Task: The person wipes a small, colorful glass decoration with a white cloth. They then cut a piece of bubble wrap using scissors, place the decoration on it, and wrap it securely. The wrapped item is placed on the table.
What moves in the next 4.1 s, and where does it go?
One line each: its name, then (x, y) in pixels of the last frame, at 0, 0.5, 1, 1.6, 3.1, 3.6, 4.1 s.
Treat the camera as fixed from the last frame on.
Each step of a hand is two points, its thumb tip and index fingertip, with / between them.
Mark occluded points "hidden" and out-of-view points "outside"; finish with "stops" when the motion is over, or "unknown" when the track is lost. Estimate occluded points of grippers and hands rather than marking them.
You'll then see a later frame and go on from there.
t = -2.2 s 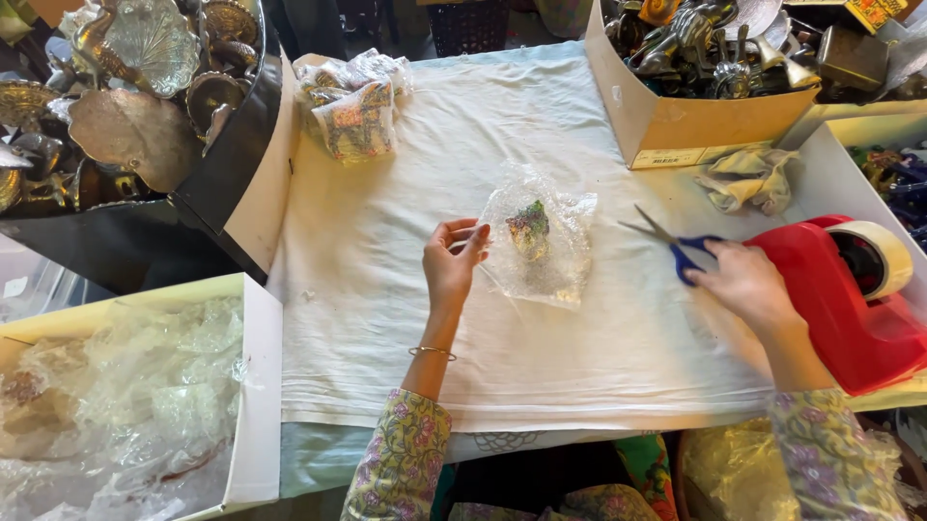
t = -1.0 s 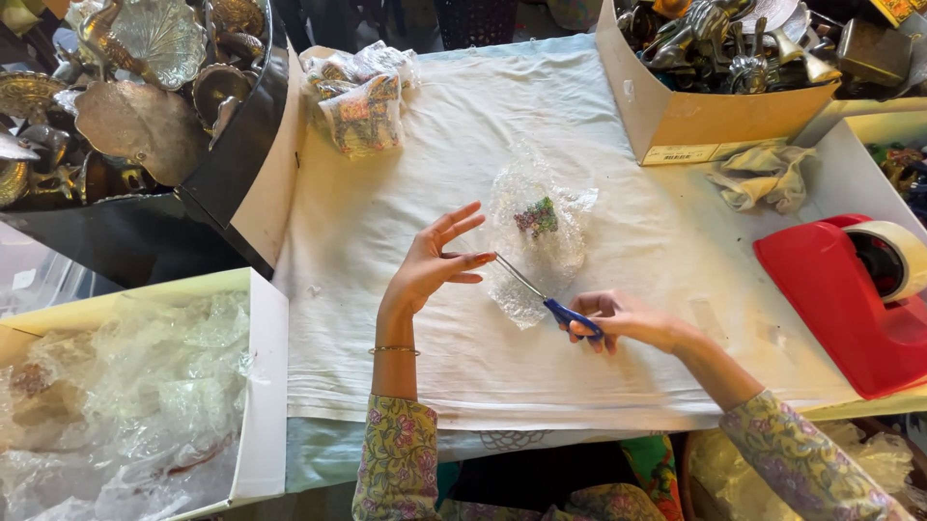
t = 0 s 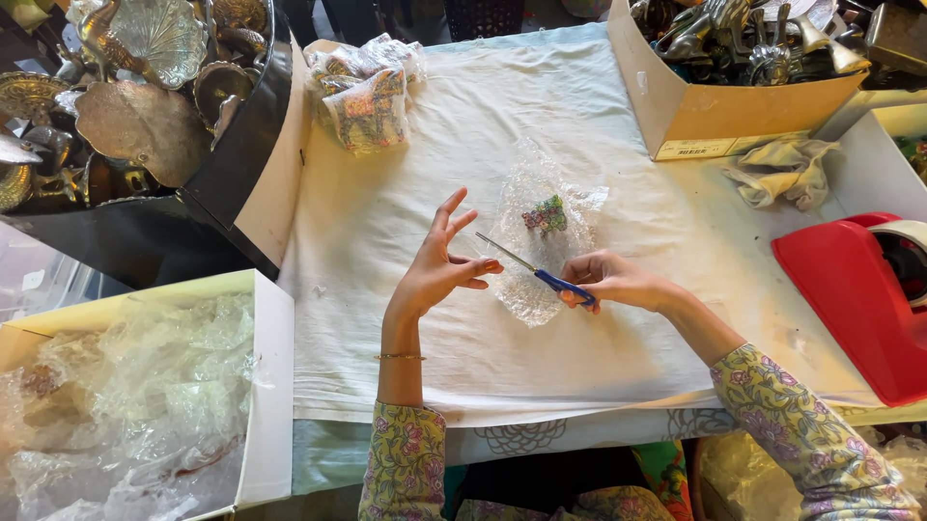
blue-handled scissors: (540, 274) (555, 266) (525, 272) (527, 266) (548, 257) (551, 256) (631, 194)
left hand: (487, 260)/(460, 189) (481, 260)/(447, 188) (423, 263)/(419, 224) (142, 352)/(97, 335) (469, 226)/(454, 216) (490, 230)/(475, 212) (521, 305)/(476, 231)
right hand: (567, 295)/(566, 300) (577, 293)/(578, 293) (542, 310)/(547, 276) (540, 305)/(550, 270) (558, 298)/(562, 265) (556, 297)/(564, 263) (615, 236)/(621, 214)

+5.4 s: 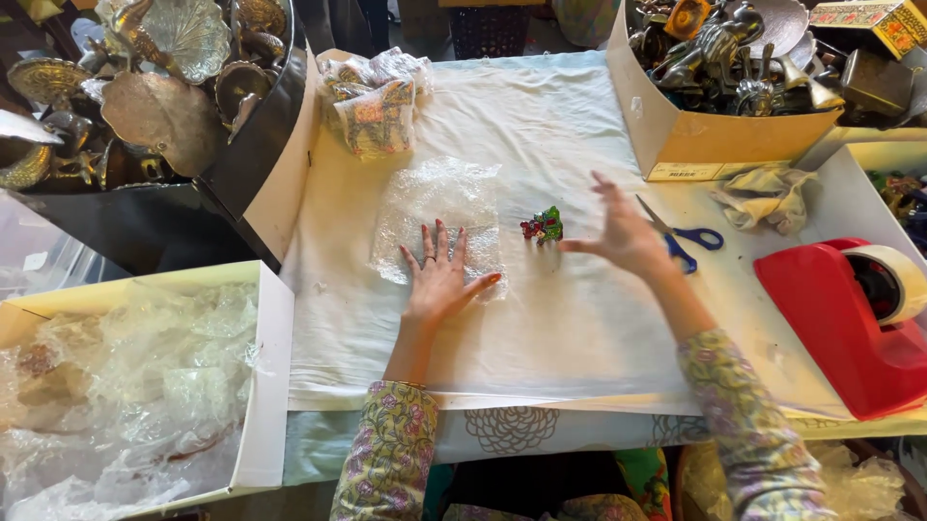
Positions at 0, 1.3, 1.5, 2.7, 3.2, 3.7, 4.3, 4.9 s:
blue-handled scissors: (671, 233) (671, 233) (671, 233) (671, 233) (671, 233) (671, 233) (678, 256) (688, 296)
clear bubble wrap sheet: (439, 227) (490, 238) (499, 246) (520, 258) (523, 259) (513, 247) stops
left hand: (497, 277)/(460, 225) (559, 302)/(500, 238) (516, 301)/(460, 231) (469, 201)/(451, 185) (516, 260)/(496, 216) (524, 261)/(495, 209) (596, 394)/(584, 325) (596, 403)/(583, 329)
right hand: (561, 249)/(597, 173) (511, 247)/(516, 199) (510, 284)/(516, 226) (552, 317)/(536, 232) (544, 307)/(528, 225) (544, 329)/(537, 244) (687, 281)/(681, 258) (722, 318)/(719, 303)

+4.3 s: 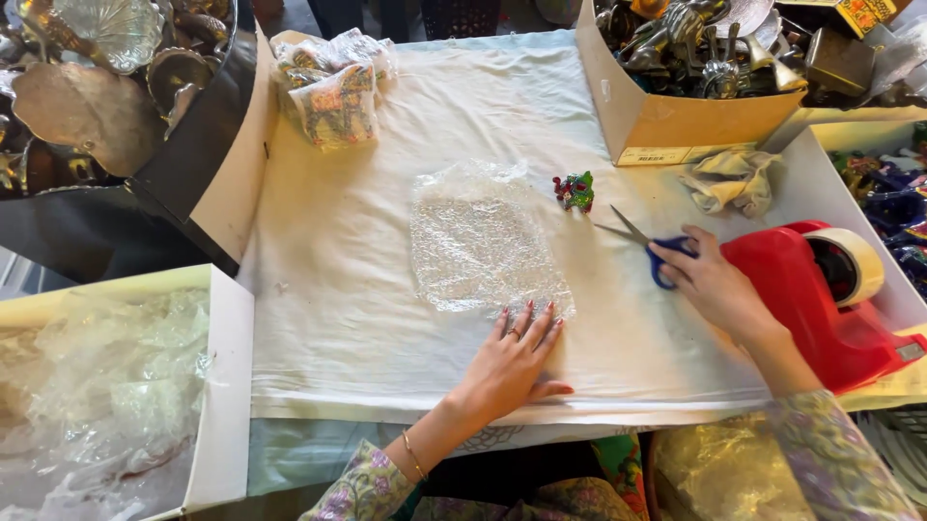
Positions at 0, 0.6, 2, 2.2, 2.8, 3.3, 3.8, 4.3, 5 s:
blue-handled scissors: (650, 245) (660, 285) (587, 296) (585, 296) (563, 299) (557, 303) (555, 305) (683, 259) (693, 263)
small bubble wrap offcut: hidden hidden hidden hidden hidden hidden (546, 326) (530, 347) hidden
left hand: (570, 389)/(558, 318) (570, 398)/(556, 323) (564, 384)/(540, 317) (563, 382)/(542, 318) (562, 381)/(551, 323) (560, 381)/(548, 336) (562, 380)/(549, 337) (545, 385)/(566, 366) (25, 389)/(23, 352)
right hand: (659, 270)/(653, 246) (693, 306)/(689, 291) (619, 309)/(624, 310) (616, 311)/(620, 312) (591, 316)/(608, 312) (585, 319)/(603, 314) (588, 327)/(602, 306) (712, 279)/(711, 275) (474, 315)/(472, 248)

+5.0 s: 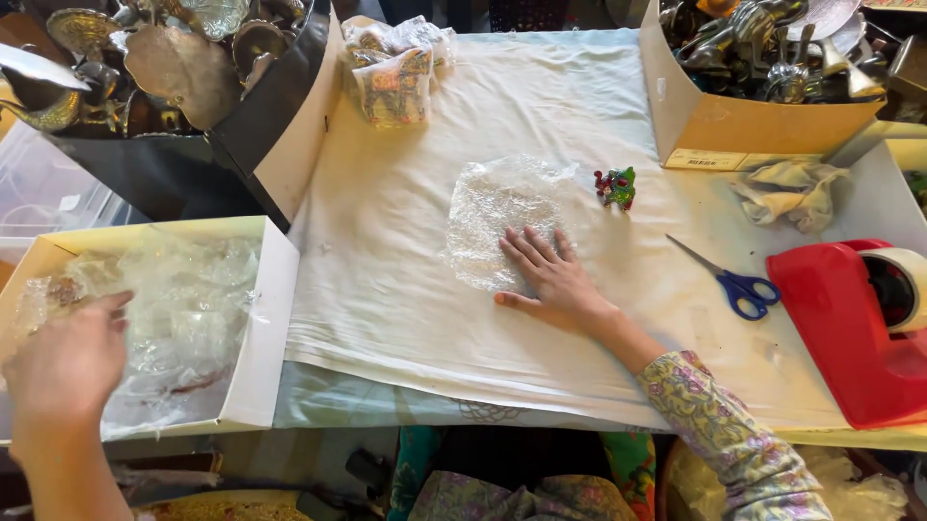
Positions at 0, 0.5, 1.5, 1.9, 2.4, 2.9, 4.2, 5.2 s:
clear bubble wrap sheet: (513, 223) (524, 224) (548, 260) (551, 261) (551, 263) (549, 265) (537, 258) (527, 259)
left hand: (119, 313)/(121, 282) (340, 261)/(325, 240) (497, 205)/(495, 197) (487, 200)/(485, 194) (497, 204)/(494, 202) (487, 185)/(476, 184) (484, 189)/(475, 187) (503, 250)/(481, 256)
right hand: (498, 301)/(504, 239) (508, 300)/(493, 266) (499, 237)/(511, 192) (498, 238)/(509, 191) (497, 239)/(510, 193) (498, 241)/(508, 196) (494, 245)/(501, 194) (524, 208)/(564, 170)

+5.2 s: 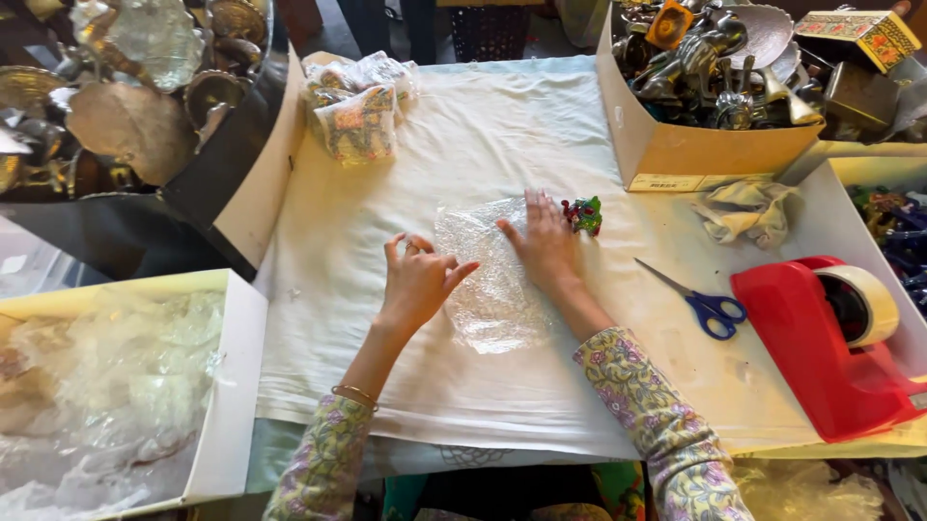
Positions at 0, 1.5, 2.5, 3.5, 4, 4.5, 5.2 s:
colorful elephant figurine: (584, 216) (596, 275) (498, 239) (518, 254) (530, 253) stops
clear bubble wrap sheet: (500, 275) (505, 262) (498, 269) (522, 265) (529, 266) (528, 254) (529, 235)
left hand: (474, 269)/(453, 276) (509, 337)/(485, 251) (511, 344)/(473, 243) (506, 314)/(467, 240) (499, 325)/(485, 238) (505, 345)/(502, 311) (502, 235)/(497, 231)
right hand: (494, 225)/(530, 185) (587, 275)/(573, 256) (498, 227)/(505, 205) (508, 241)/(520, 226) (574, 269)/(559, 254) (560, 258)/(567, 258) (567, 238)/(567, 229)

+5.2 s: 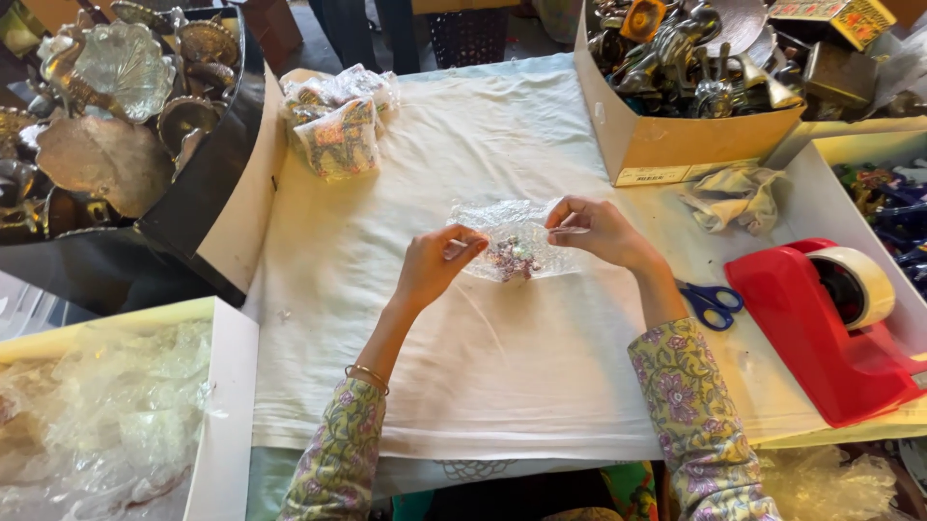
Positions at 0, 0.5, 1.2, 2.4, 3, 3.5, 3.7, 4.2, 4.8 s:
left hand: (483, 244)/(478, 240) (491, 266)/(485, 222) (473, 267)/(465, 228) (445, 290)/(444, 238) (508, 217)/(499, 195) (512, 212)/(499, 206) (515, 219)/(503, 213) (511, 223)/(503, 230) (516, 268)/(515, 251)
right hand: (550, 243)/(550, 233) (546, 230)/(553, 220) (542, 228)/(542, 212) (503, 290)/(499, 245) (494, 301)/(495, 251) (498, 306)/(492, 249) (497, 308)/(494, 250) (519, 270)/(516, 238) (520, 277)/(530, 209)

